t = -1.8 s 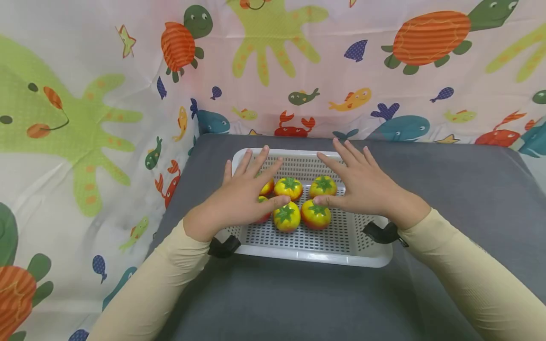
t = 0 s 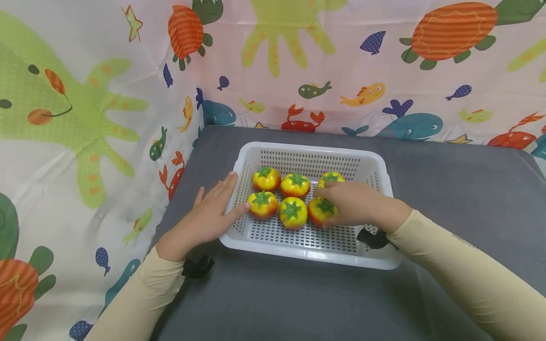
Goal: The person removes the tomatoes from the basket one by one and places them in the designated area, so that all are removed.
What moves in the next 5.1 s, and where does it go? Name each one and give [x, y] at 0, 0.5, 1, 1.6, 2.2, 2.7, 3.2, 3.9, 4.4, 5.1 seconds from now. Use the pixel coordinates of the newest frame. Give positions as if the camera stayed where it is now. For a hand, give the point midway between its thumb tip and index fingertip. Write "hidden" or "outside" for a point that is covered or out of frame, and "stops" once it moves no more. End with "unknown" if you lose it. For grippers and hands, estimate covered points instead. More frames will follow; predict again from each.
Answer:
yellow-red toy tomato: [321, 211] [320, 213] [328, 208] [364, 184] [410, 173] [411, 180] [404, 184] stops
right hand: [318, 213] [317, 217] [324, 210] [359, 187] [402, 174] [402, 178] [394, 184] [394, 185] [401, 172] [378, 149]

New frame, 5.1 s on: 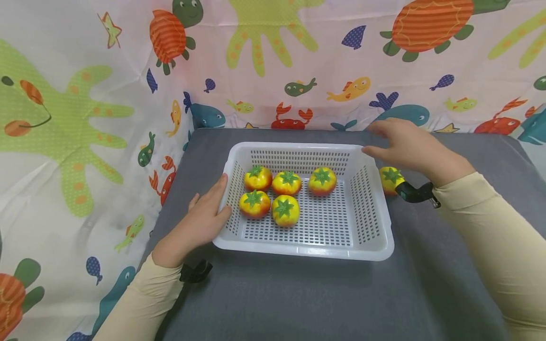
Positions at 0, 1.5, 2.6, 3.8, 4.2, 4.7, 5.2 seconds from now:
yellow-red toy tomato: [322, 182] [320, 182] [328, 175] [384, 153] [404, 155] [424, 162] [427, 174]
right hand: [364, 143] [317, 179] [325, 176] [377, 153] [397, 155] [420, 161] [424, 172]

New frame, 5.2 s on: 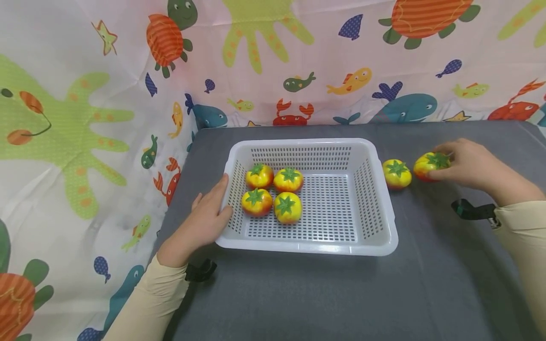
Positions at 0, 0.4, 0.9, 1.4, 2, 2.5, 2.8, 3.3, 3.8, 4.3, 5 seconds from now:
right hand: [430, 165] [426, 170] [427, 171] [428, 165] [410, 149] [376, 146] [353, 150] [322, 157] [297, 170] [286, 187] [284, 203]

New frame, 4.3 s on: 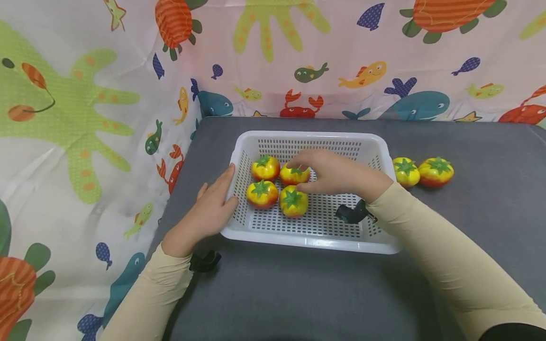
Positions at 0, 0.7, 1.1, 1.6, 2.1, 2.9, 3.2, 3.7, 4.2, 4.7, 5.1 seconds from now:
yellow-red toy tomato: [293, 202] [294, 201] [295, 203] [296, 206] [297, 207] [299, 199] [304, 198] [322, 190] [351, 181] [384, 174] [413, 176]
right hand: [294, 181] [291, 198] [291, 204] [293, 207] [295, 207] [298, 198] [302, 197] [320, 190] [351, 180] [385, 173] [415, 174]

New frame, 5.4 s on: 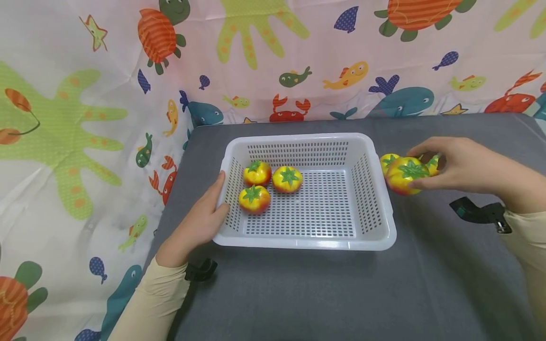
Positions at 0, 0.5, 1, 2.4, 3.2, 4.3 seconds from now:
yellow-red toy tomato: [406, 176] [407, 191] [404, 196] stops
right hand: [407, 173] [406, 186] [401, 193] [404, 190] [398, 168] [350, 153]

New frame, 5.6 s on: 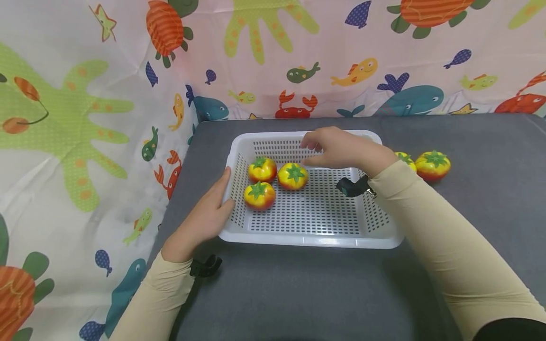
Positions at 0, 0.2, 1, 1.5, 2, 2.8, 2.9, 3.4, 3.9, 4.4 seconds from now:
yellow-red toy tomato: [293, 176] [293, 176] [293, 176] [293, 176] [292, 180] [293, 177] [294, 177] [295, 176] [299, 175] [306, 172]
right hand: [305, 159] [301, 159] [288, 166] [291, 174] [291, 181] [292, 180] [292, 179] [294, 178] [297, 178] [305, 174]

